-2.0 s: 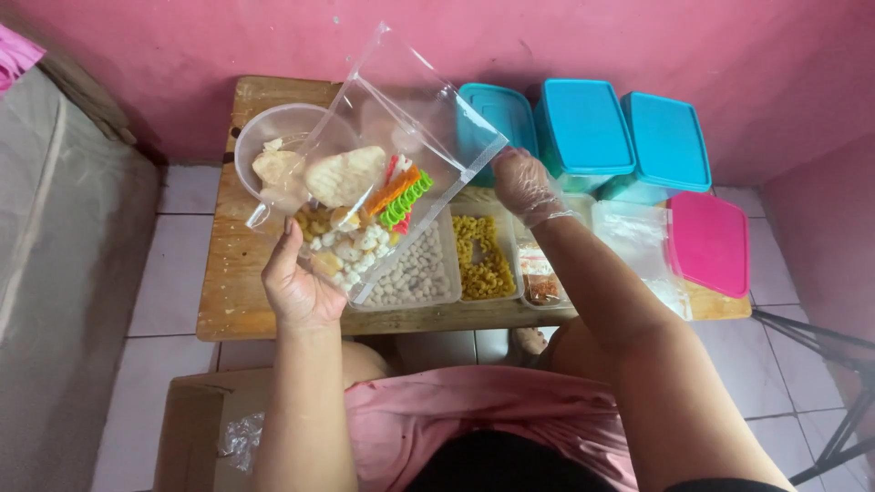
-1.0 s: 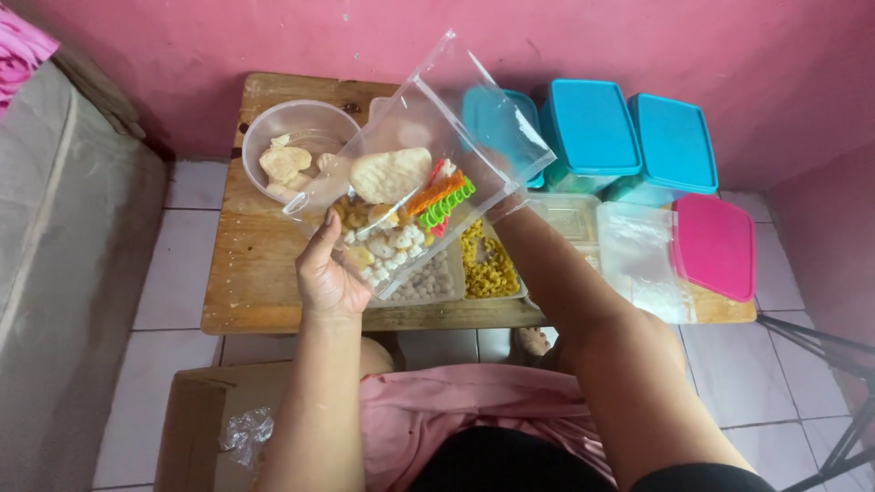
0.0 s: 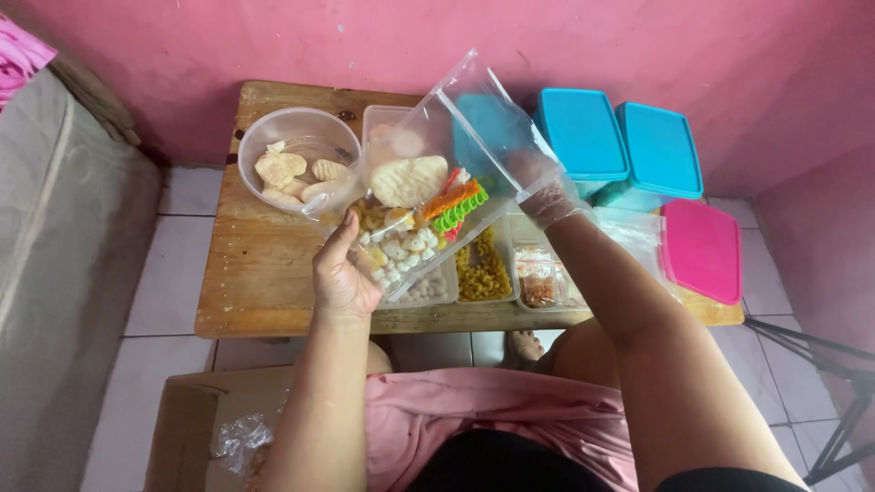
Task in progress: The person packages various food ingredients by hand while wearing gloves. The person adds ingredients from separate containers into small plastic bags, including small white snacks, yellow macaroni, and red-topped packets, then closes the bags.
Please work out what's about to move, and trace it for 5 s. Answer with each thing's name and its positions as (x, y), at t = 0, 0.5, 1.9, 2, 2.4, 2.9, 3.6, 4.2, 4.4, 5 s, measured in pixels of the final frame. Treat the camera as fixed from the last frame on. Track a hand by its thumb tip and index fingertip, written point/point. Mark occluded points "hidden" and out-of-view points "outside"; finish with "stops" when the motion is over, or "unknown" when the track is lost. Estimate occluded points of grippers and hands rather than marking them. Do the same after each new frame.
clear zip bag of snacks: (432, 179) (419, 170) (434, 143) (430, 144) (437, 140) (417, 143) (452, 178) (446, 172) (440, 173) (408, 146)
teal ridged container lid: (492, 135) (536, 42) (678, 110) stops
green flower-shaped cracker: hidden hidden hidden hidden hidden hidden (543, 135) (516, 137) (474, 164) (420, 150)
left hand: (353, 212)/(370, 192) (344, 204)/(361, 187) (359, 177)/(375, 162) (357, 176)/(371, 159) (367, 173)/(380, 158) (351, 172)/(363, 160) (406, 201)/(409, 186) (399, 200)/(399, 179) (401, 205)/(403, 187) (355, 196)/(356, 176)
right hand: (518, 159)/(517, 163) (567, 98)/(571, 103) (466, 139)/(463, 137) (462, 139)/(460, 137) (452, 126)/(452, 126) (486, 101)/(486, 103) (543, 130)/(534, 118) (520, 125)/(513, 108) (506, 127)/(491, 107) (494, 122)/(489, 112)

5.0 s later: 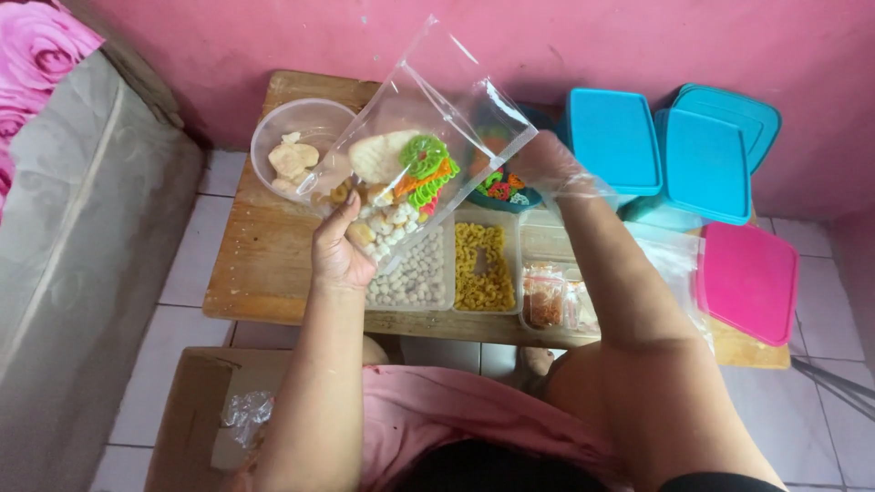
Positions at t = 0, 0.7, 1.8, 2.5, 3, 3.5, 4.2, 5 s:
clear zip bag of snacks: (413, 150) (413, 151) (437, 167) (445, 187) (407, 173) (439, 168) (445, 177) (403, 165)
green flower-shaped cracker: (425, 154) (430, 156) (451, 171) (465, 192) (406, 173) (443, 185) (452, 186) (404, 168)
orange flower-shaped cracker: hidden hidden (575, 116) (464, 147) (413, 148) (451, 161) (460, 164) (371, 174)
left hand: (353, 198)/(359, 178) (363, 193)/(359, 168) (381, 202)/(381, 182) (403, 218)/(409, 197) (351, 209)/(357, 196) (373, 212)/(372, 189) (384, 215)/(381, 189) (348, 202)/(356, 186)
right hand: (515, 127)/(510, 116) (485, 136)/(487, 142) (569, 120)/(567, 92) (510, 139)/(481, 123) (544, 75)/(542, 72) (478, 161)/(479, 157) (482, 173)/(474, 168) (500, 166)/(496, 164)

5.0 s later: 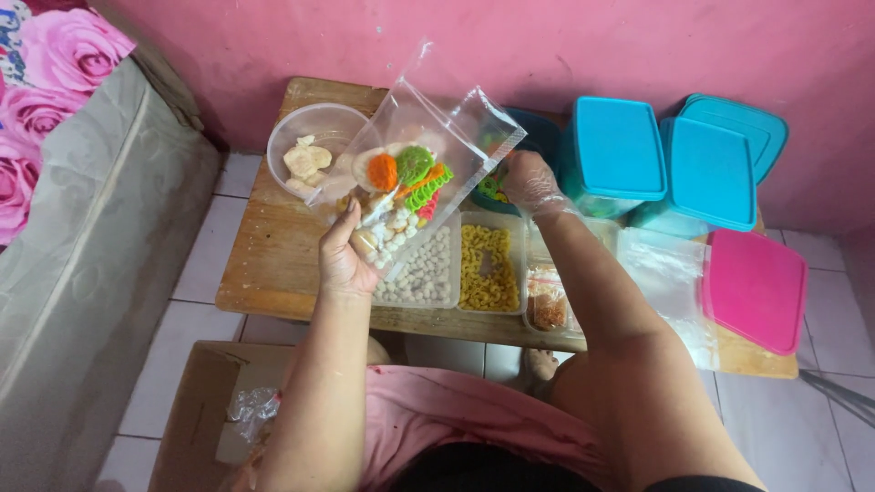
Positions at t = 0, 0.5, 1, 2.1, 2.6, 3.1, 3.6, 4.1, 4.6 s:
clear zip bag of snacks: (413, 163) (420, 162) (424, 162) (428, 185) (404, 202) (384, 217) (386, 214) (345, 212) (360, 205)
teal ridged container lid: (738, 128) (738, 128) (738, 128) (738, 128) (738, 128) (732, 123) outside (480, 162) (502, 153)
green flower-shaped cracker: (414, 165) (428, 168) (429, 172) (419, 193) (397, 215) (377, 234) (379, 232) (336, 221) (359, 208)
orange flower-shaped cracker: (383, 171) (395, 173) (395, 176) (395, 190) (374, 208) (354, 225) (350, 220) (307, 229) (327, 213)
left hand: (359, 197)/(368, 182) (371, 207)/(371, 185) (368, 207)/(374, 186) (373, 215)/(387, 189) unknown
right hand: (508, 169)/(504, 168) (563, 89)/(565, 78) (560, 107)/(553, 101) (768, 164)/(811, 167) (736, 164)/(768, 158) (760, 154)/(764, 150) (841, 184)/outside (490, 213)/(484, 209) (497, 205)/(504, 196)

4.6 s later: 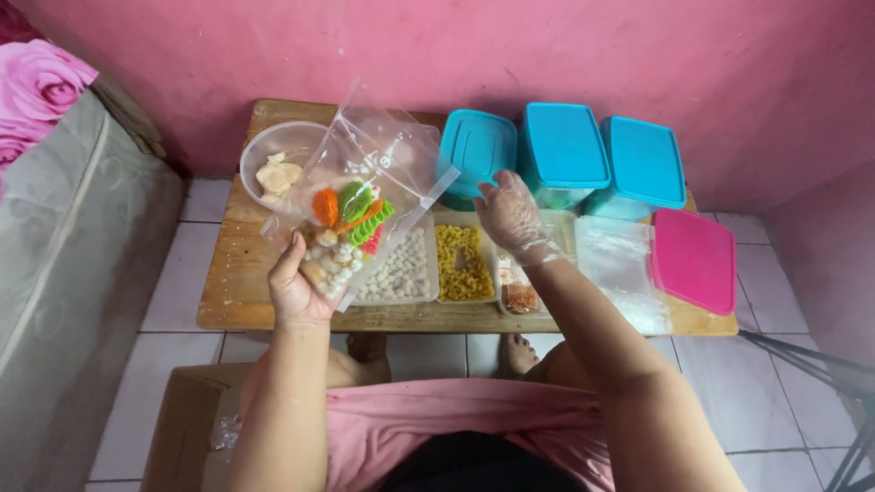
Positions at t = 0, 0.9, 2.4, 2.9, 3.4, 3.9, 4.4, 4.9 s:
clear zip bag of snacks: (355, 198) (486, 283) (437, 368) (393, 324) (404, 329) (404, 339) (406, 340) (412, 349)
green flower-shaped cracker: (354, 201) (512, 283) (447, 371) (409, 330) (418, 334) (418, 342) (419, 343) (425, 354)
orange flower-shaped cracker: (325, 206) (476, 295) (418, 386) (385, 354) (394, 356) (393, 364) (394, 365) (398, 374)
small chili powder packet: hidden hidden hidden hidden hidden hidden (521, 278) (546, 262)
left hand: (303, 231)/(310, 217) (366, 335)/(433, 306) (449, 404)/(403, 385) (409, 375)/(414, 344) (418, 367)/(421, 341) (418, 379)/(420, 353) (417, 380)/(417, 355) (415, 388)/(415, 364)
right hand: (476, 199)/(482, 191) (558, 247)/(557, 235) (547, 278)/(538, 256) (496, 279)/(518, 268) (501, 283)/(526, 278) (494, 275)/(520, 264) (528, 271)/(534, 266) (555, 240)/(557, 243)

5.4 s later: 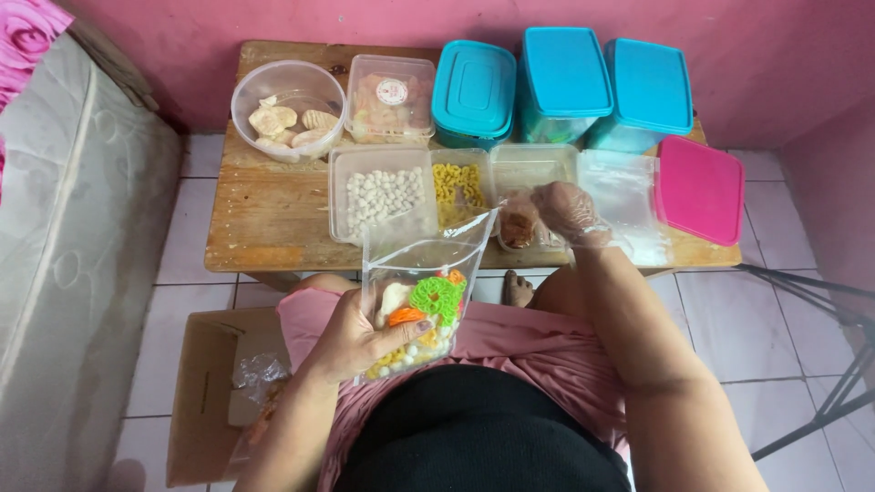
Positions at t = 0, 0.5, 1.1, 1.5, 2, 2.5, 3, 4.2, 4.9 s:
clear zip bag of snacks: (421, 292) (432, 293) (456, 312) (461, 318) (463, 325) (471, 325) (450, 322) (432, 281) (421, 265)
green flower-shaped cracker: (433, 297) (446, 295) (470, 322) (478, 329) (480, 338) (489, 346) (480, 337) (451, 290) (443, 276)
orange flower-shaped cracker: (406, 317) (416, 315) (438, 332) (446, 338) (449, 339) (451, 341) (453, 344) (423, 311) (418, 299)
small chili powder packet: (524, 208) (551, 151) (485, 279) (483, 293) (488, 304) hidden hidden (455, 272) (441, 265)
left hand: (422, 327)/(422, 303) (435, 326)/(435, 300) (457, 345)/(432, 335) (457, 354)/(436, 339) (458, 356)/(455, 335) (469, 356)/(468, 337) (461, 339)/(442, 334) (426, 297)/(438, 273) (428, 286)/(436, 269)
right hand: (532, 191)/(534, 198) (565, 150)/(567, 155) (490, 266)/(468, 276) (493, 293)/(465, 282) (493, 298)/(463, 293) (497, 301)/(470, 303) (500, 286)/(477, 285) (582, 162)/(577, 142) (554, 237)/(562, 217)

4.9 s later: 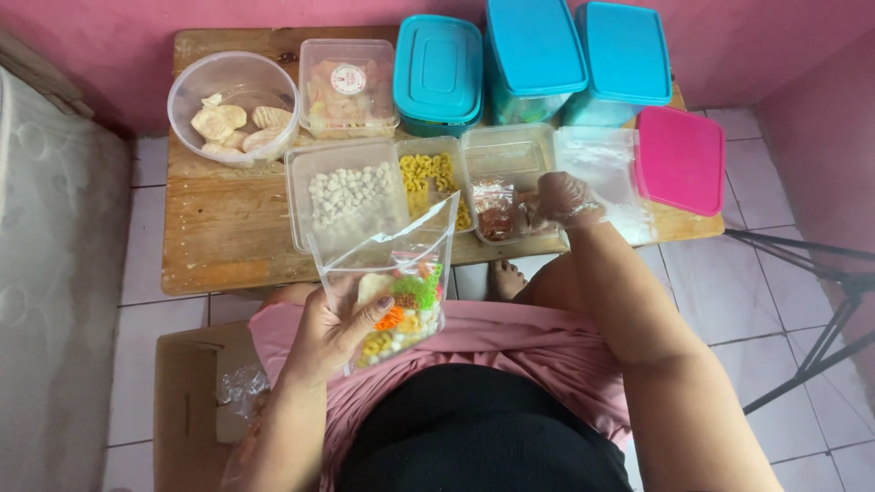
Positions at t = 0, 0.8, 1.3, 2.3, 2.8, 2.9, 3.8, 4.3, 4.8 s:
clear zip bag of snacks: (388, 280) (405, 285) (431, 301) (438, 340) (430, 353) (427, 346) (442, 323) (433, 332) (456, 341)
green flower-shaped cracker: (413, 290) (427, 293) (450, 313) (464, 359) (469, 388) (466, 371) (464, 344) (459, 349) hidden
orange flower-shaped cracker: (388, 317) (400, 320) (421, 337) (423, 370) (426, 383) (424, 376) (425, 359) (424, 368) hidden
small chili powder packet: (410, 277) (427, 281) (456, 298) hidden hidden hidden hidden hidden hidden
small white seasoning packet: (533, 208) (559, 173) (550, 166) (479, 312) (470, 316) (469, 317) (454, 324) (451, 334) hidden
left hand: (398, 302)/(406, 283) (415, 305)/(419, 288) (430, 319)/(433, 302) (441, 353)/(433, 351) (446, 352)/(428, 367) (440, 346)/(425, 361) (427, 333)/(444, 306) (435, 331)/(437, 317) (443, 341)/(448, 342)
right hand: (536, 217)/(542, 196) (550, 172)/(561, 166) (536, 191)/(535, 179) (471, 314)/(477, 330) (465, 333)/(461, 344) (464, 336)/(454, 344) (481, 302)/(478, 282) (483, 307)/(484, 304) (496, 352)/(484, 327)

